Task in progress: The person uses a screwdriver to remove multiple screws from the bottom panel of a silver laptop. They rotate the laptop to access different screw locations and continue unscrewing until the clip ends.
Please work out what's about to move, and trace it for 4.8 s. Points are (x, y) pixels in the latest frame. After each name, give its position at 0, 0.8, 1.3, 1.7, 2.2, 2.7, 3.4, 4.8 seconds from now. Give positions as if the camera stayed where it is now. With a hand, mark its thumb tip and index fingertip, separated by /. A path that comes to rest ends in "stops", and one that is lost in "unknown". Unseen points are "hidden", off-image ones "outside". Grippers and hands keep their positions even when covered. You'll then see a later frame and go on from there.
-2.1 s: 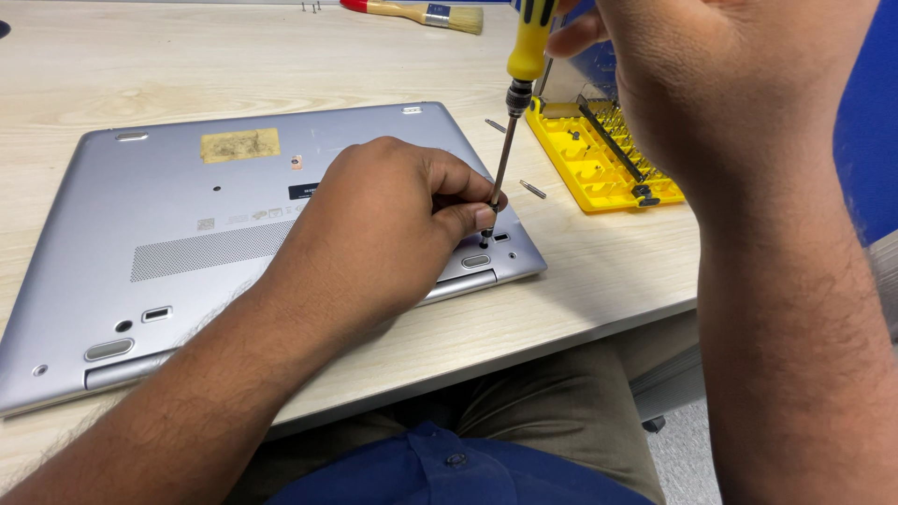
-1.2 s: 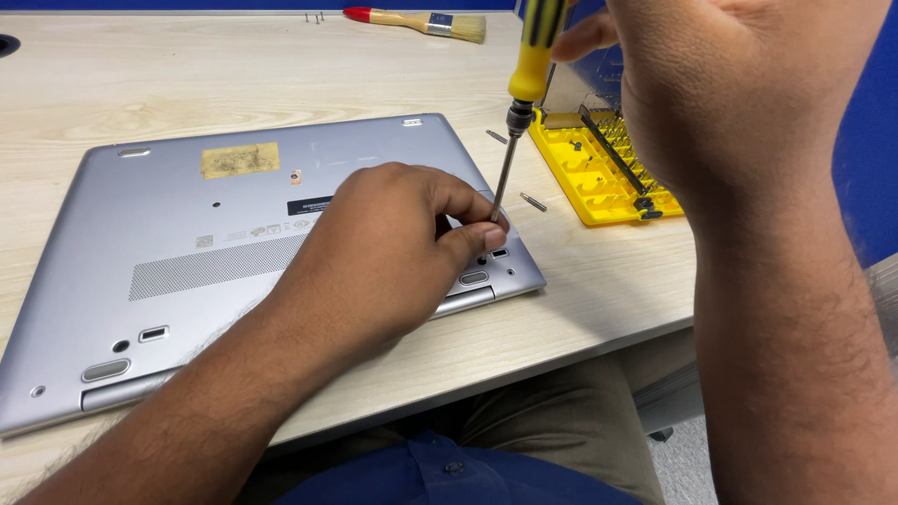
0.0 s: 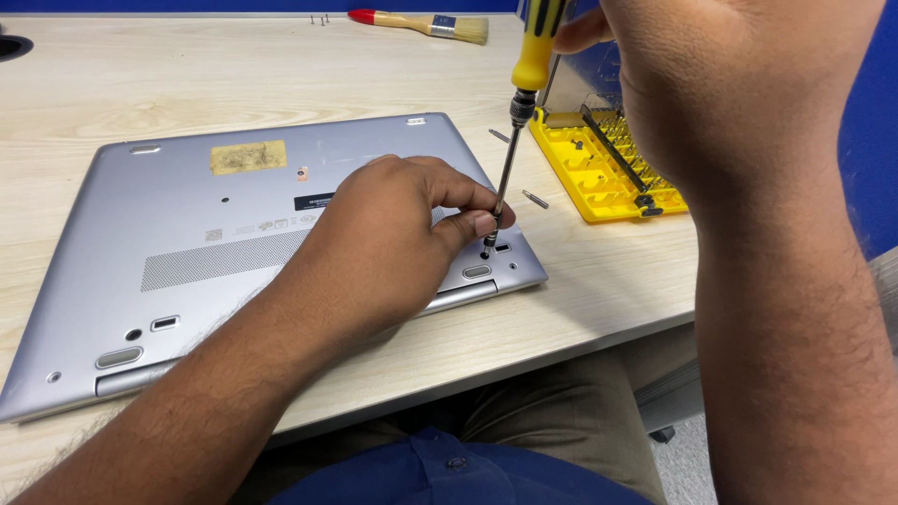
left hand: (494, 225)/(500, 229) (496, 225)/(500, 233) (496, 224)/(501, 233) (492, 228)/(495, 235) (505, 244)/(466, 239) (517, 243)/(489, 233) (502, 258)/(459, 251) (514, 256)/(477, 249)

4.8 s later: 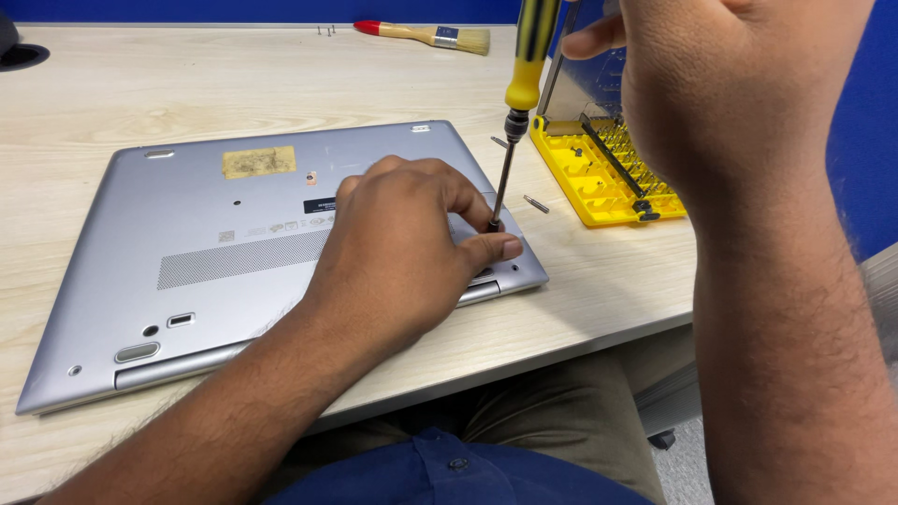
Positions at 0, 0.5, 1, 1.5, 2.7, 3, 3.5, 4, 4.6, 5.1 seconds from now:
yellow and black screwdriver: (522, 95) (524, 94) (532, 83) (529, 93) (546, 89) (545, 83) (549, 76) (547, 81) (541, 77) (532, 86)
left hand: (515, 255)/(480, 248) (507, 255)/(469, 253) (503, 233)/(505, 228) (510, 240)/(481, 231) (512, 231)/(487, 236) (515, 239)/(488, 246) (511, 249)/(484, 251) (492, 233)/(507, 235) (514, 242)/(498, 252) (507, 254)/(477, 257)
right hand: outside/(620, 20) outside/(605, 19) outside/(544, 1) outside outside outside outside outside outside outside

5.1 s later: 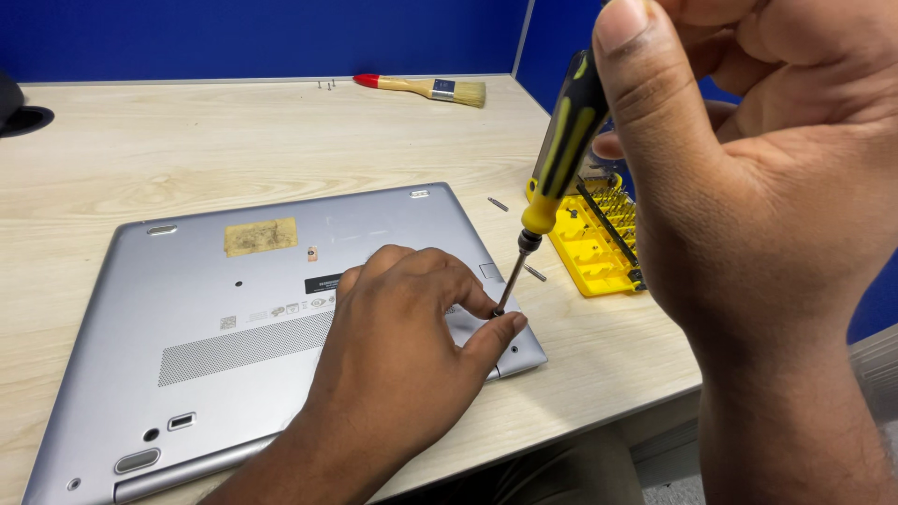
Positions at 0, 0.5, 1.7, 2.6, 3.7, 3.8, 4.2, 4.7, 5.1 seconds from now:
yellow and black screwdriver: (539, 219) (526, 218) (586, 139) (372, 171) (144, 247) (145, 248) (144, 246) (150, 247) (146, 255)
left hand: (506, 338)/(475, 336) (519, 350)/(481, 313) (499, 284)/(488, 286) (257, 319)/(262, 311) (143, 414)/(175, 390) (144, 416)/(175, 391) (147, 418)/(179, 392) (144, 417)/(176, 392) (164, 425)/(182, 415)
right hand: (637, 52)/(643, 55) (611, 58)/(628, 53) (647, 76)/(620, 75) (391, 113)/(465, 51) (99, 315)/(122, 284) (101, 314)/(121, 284) (106, 313)/(118, 286) (113, 315)/(124, 295) (81, 354)/(68, 311)

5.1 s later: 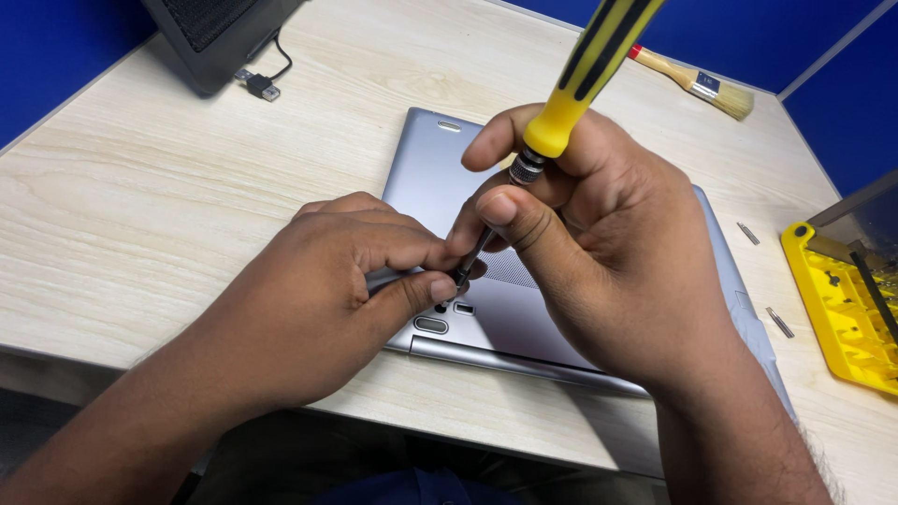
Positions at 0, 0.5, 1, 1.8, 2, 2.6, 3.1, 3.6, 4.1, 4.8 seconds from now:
yellow and black screwdriver: (547, 136) (524, 122) (488, 109) (504, 132) (512, 116) (486, 121) (486, 123) (495, 125) (484, 132) (480, 138)
left hand: (462, 290)/(456, 288) (449, 283)/(450, 270) (440, 284)/(417, 277) (464, 292)/(424, 276) (475, 272)/(465, 217) (449, 269)/(449, 271) (445, 283)/(424, 280) (459, 309)/(425, 280) (456, 302)/(419, 297) (436, 274)/(435, 281)
right hand: (486, 200)/(481, 158) outside/(557, 11) outside outside outside outside outside outside outside outside

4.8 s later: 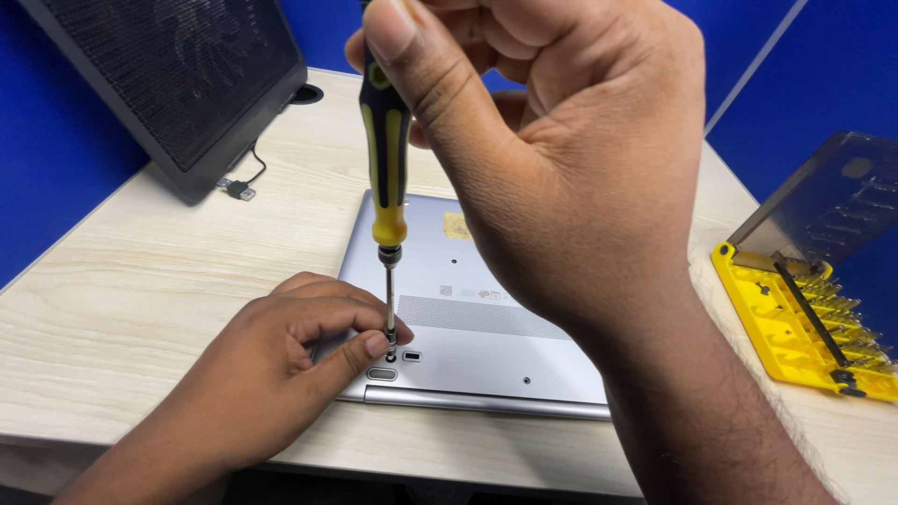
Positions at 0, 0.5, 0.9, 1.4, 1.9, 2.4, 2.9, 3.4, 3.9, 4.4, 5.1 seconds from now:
yellow and black screwdriver: (390, 230) (399, 234) (404, 236) (390, 239) (387, 243) (382, 242) (388, 243) (387, 246) (438, 168) (585, 121) (569, 117)
left hand: (390, 343)/(396, 349) (390, 356)/(383, 350) (397, 359)/(381, 349) (407, 368)/(368, 355) (416, 355)/(382, 353) (414, 358)/(375, 322) (421, 357)/(391, 297) (427, 369)/(374, 346) (433, 314)/(430, 305) (536, 225)/(536, 223) (529, 222)/(529, 221)
right hand: (417, 73)/(395, 46) (465, 84)/(443, 47) (462, 79)/(438, 38) (425, 81)/(395, 43) (418, 73)/(396, 29) (421, 66)/(399, 30) (429, 68)/(405, 33) (425, 67)/(399, 42) (441, 123)/(466, 48) (594, 68)/(638, 34) (587, 83)/(602, 70)

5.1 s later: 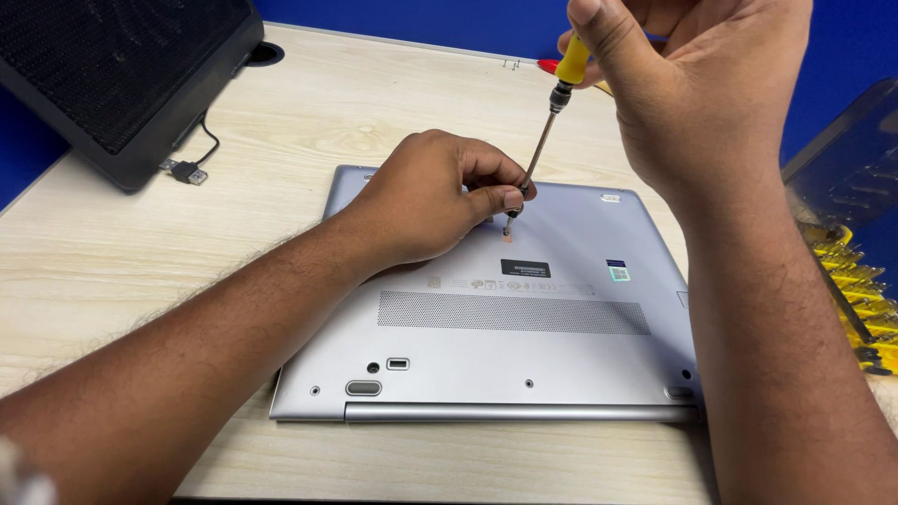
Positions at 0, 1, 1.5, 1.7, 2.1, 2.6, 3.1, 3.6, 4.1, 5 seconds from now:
yellow and black screwdriver: (570, 70) (572, 75) (570, 75) (565, 75) (570, 79) (569, 80) (566, 80) (559, 77) (555, 82) outside
right hand: (597, 24)/(614, 7) (600, 30)/(608, 20) (597, 29)/(611, 15) (590, 28)/(606, 10) outside/(616, 15) outside/(675, 6) outside outside outside (623, 11)/outside

